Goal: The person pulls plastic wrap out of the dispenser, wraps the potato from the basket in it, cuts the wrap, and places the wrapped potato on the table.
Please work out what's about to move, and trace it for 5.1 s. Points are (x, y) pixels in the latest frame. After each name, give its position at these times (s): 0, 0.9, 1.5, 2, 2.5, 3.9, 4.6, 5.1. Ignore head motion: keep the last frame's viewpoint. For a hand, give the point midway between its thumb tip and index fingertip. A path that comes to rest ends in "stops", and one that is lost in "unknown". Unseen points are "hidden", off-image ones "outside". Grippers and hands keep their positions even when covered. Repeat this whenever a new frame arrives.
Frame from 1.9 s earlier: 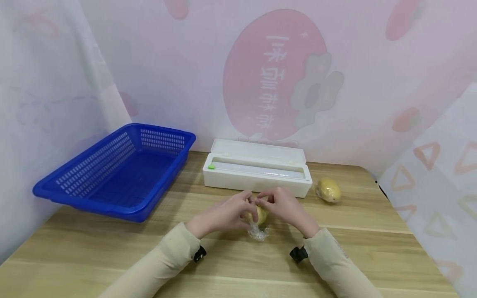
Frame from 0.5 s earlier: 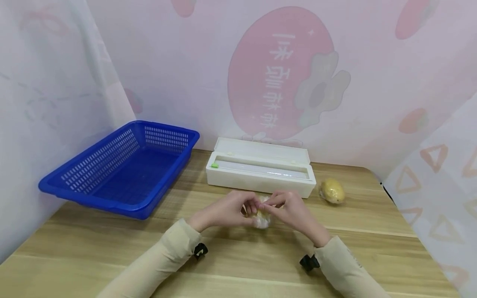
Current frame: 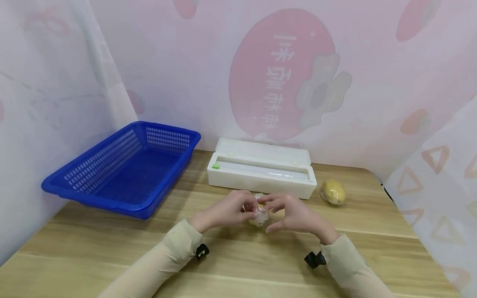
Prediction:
left hand: (247, 215) (251, 206) (248, 203) (254, 211) (254, 212) (254, 207) (255, 206) (246, 202)
right hand: (253, 219) (251, 212) (248, 211) (250, 209) (252, 210) (253, 205) (254, 202) (255, 201)

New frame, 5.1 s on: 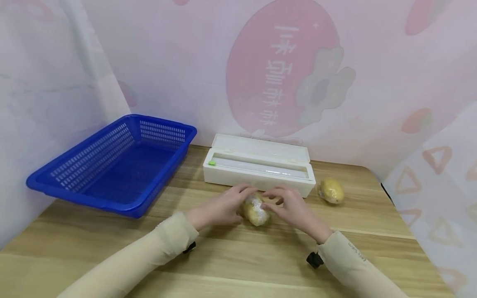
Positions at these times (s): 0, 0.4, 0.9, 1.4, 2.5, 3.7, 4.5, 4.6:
yellow potato in plastic wrap: (256, 211) (258, 207) (253, 203) (258, 211) (258, 212) (256, 213) (334, 194) (344, 190)
left hand: (242, 202) (246, 204) (244, 204) (246, 202) (251, 212) (243, 206) stops
right hand: (252, 201) (254, 199) (248, 201) (252, 196) (252, 211) (248, 211) (323, 193) (332, 189)

